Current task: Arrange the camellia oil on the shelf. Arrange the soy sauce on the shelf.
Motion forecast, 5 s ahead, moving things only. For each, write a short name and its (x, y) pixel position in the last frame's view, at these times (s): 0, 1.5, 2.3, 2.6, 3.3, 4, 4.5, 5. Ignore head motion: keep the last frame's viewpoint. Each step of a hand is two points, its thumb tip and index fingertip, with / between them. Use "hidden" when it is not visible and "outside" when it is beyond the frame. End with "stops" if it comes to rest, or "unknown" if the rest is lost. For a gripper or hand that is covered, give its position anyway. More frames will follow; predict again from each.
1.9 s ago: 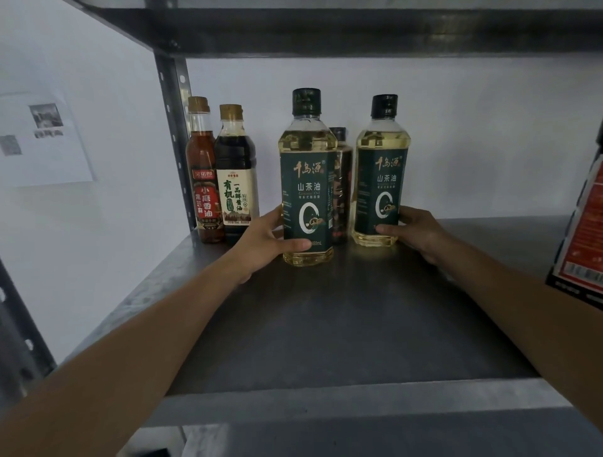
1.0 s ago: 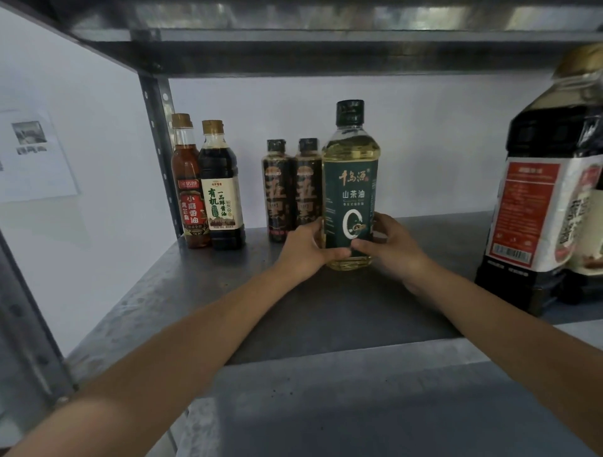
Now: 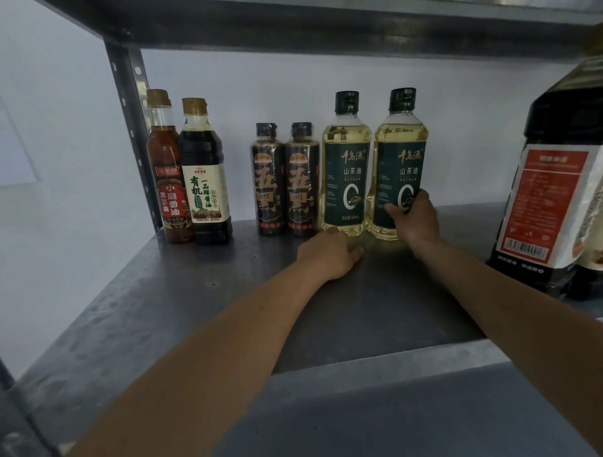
large soy sauce bottle with red and white label: (561, 179) (551, 183) (479, 180) (412, 176) (371, 168) stops
organic soy sauce bottle with cream label: (592, 250) (592, 250) (579, 187) (489, 183) (439, 180) (314, 194) (246, 179) (236, 173)
left hand: (361, 245)/(340, 248) (599, 291)/(538, 203) (480, 270)/(447, 208) (408, 258)/(387, 215) (363, 230)/(352, 202) (210, 237)/(204, 227) (215, 225)/(165, 202) (215, 224)/(165, 197)
right hand: (386, 204)/(407, 192) (597, 283)/outside (506, 283)/(523, 251) (440, 264)/(457, 236) (413, 254)/(411, 224) (300, 279)/(304, 237) (239, 244)/(252, 222) (229, 234)/(258, 216)

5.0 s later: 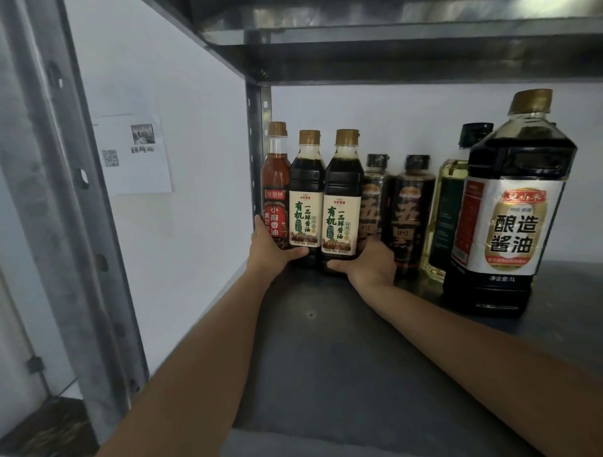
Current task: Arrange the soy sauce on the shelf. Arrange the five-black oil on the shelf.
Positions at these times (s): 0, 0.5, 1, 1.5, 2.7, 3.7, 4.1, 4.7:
organic soy sauce bottle with cream label: (342, 204) (336, 202) (337, 201) (338, 201) (333, 190) stops
dark five-black oil bottle: outside outside outside outside outside outside outside (368, 249)
small glass bottle with black cap: outside outside outside outside outside outside outside (434, 286)
left hand: (312, 250)/(268, 217) (302, 247)/(264, 218) (303, 246)/(262, 217) (303, 245)/(259, 217) outside outside outside (397, 323)/(353, 268)
right hand: (325, 262)/(354, 248) (340, 256)/(349, 251) (336, 256)/(352, 255) (338, 254)/(355, 255) outside outside outside (406, 334)/(420, 285)

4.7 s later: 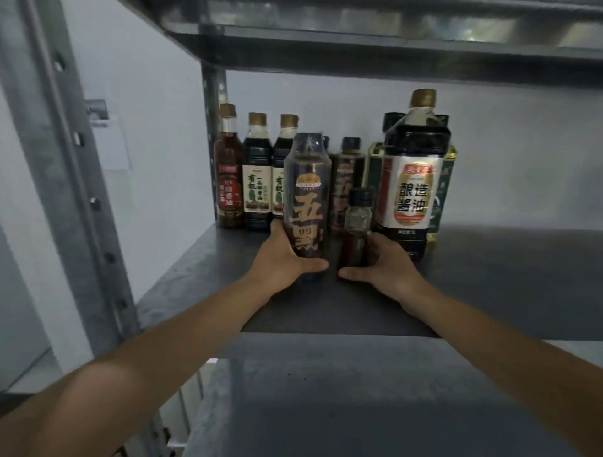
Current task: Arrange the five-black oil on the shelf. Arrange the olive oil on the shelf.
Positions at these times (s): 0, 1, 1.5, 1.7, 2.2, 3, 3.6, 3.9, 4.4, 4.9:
dark five-black oil bottle: (307, 207) (286, 193) (289, 190) stops
small glass bottle with black cap: (355, 234) (314, 216) (316, 212) (317, 215) (322, 214) stops
left hand: (329, 262)/(298, 226) (295, 251)/(280, 220) (294, 246)/(280, 218) (284, 249)/(264, 226) (461, 313)/(435, 310) outside outside outside outside outside
right hand: (337, 271)/(350, 238) (308, 249)/(322, 226) (308, 241)/(325, 221) (311, 246)/(331, 226) (493, 314)/(482, 304) outside outside outside outside outside

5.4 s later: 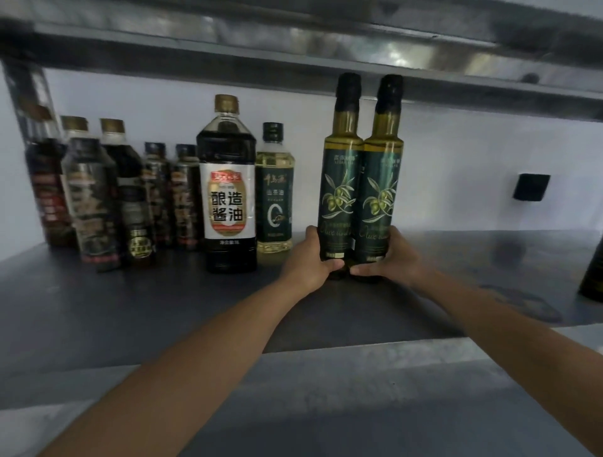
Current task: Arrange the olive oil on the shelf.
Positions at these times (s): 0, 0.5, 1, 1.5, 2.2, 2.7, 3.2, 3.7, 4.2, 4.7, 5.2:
large soy sauce bottle with red and white label: (228, 188) (228, 188) (228, 188) (228, 188) (228, 188) (228, 188) (185, 185) (180, 185) stops
tall green olive oil bottle: (339, 185) (289, 179) (279, 179) (268, 179) (245, 176) (236, 177) stops
tall green olive oil bottle: (379, 187) (329, 180) (323, 181) (309, 180) (286, 178) (274, 177) stops
left hand: (341, 259)/(322, 234) (294, 253)/(277, 225) (288, 254)/(269, 225) (277, 252)/(254, 223) (256, 253)/(235, 226) (236, 223)/(222, 233) (209, 225)/(156, 199) (207, 233)/(150, 201) (242, 232)/(211, 211) (247, 255)/(221, 235) (246, 254)/(223, 237)
right hand: (347, 274)/(369, 231) (307, 264)/(321, 230) (308, 261)/(315, 227) (293, 258)/(304, 224) (273, 256)/(285, 224) (261, 256)/(275, 224) (260, 256)/(274, 224) (261, 257)/(273, 225) (261, 257)/(274, 225) (265, 257)/(278, 221) (265, 256)/(281, 223)

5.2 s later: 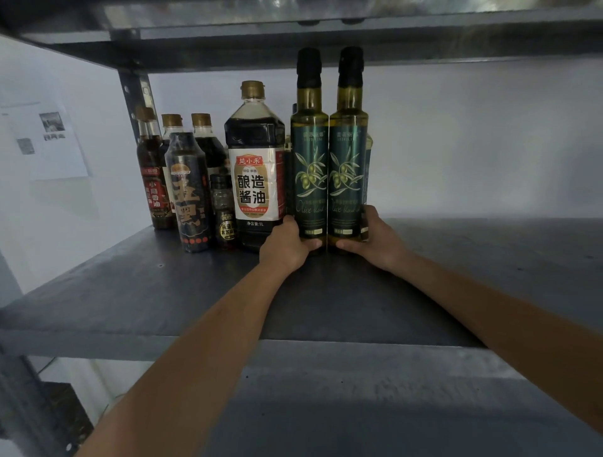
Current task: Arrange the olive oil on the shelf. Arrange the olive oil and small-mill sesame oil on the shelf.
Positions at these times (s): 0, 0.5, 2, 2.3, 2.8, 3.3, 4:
left hand: (319, 239)/(296, 222) (377, 258)/(364, 248) outside outside outside outside outside
right hand: (338, 242)/(354, 208) (423, 274)/(425, 271) outside outside outside outside outside

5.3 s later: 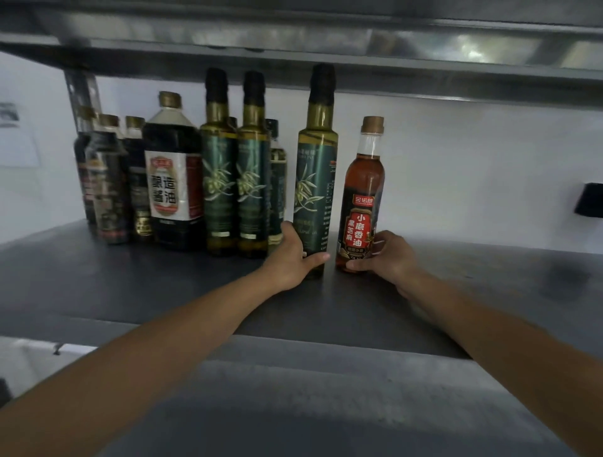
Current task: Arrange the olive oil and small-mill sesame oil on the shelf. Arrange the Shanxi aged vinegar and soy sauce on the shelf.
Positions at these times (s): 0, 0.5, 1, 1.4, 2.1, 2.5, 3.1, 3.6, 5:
tall green olive oil bottle: (315, 179) (290, 176) (291, 176) (293, 175) (284, 175) (280, 174) (284, 174) (287, 175) hidden
sesame oil bottle with red label: (362, 198) (327, 191) (326, 191) (327, 189) (318, 188) (312, 186) (310, 184) (313, 186) hidden
left hand: (329, 250)/(299, 222) (301, 254)/(281, 217) (295, 260)/(283, 223) (298, 259)/(280, 222) (289, 248)/(276, 232) (283, 248)/(263, 246) (290, 238)/(264, 229) (302, 272)/(290, 271) outside
right hand: (345, 265)/(366, 243) (311, 254)/(335, 235) (311, 255)/(333, 233) (311, 254)/(332, 234) (306, 247)/(327, 229) (298, 243)/(314, 224) (294, 240)/(310, 221) (334, 265)/(333, 262) outside

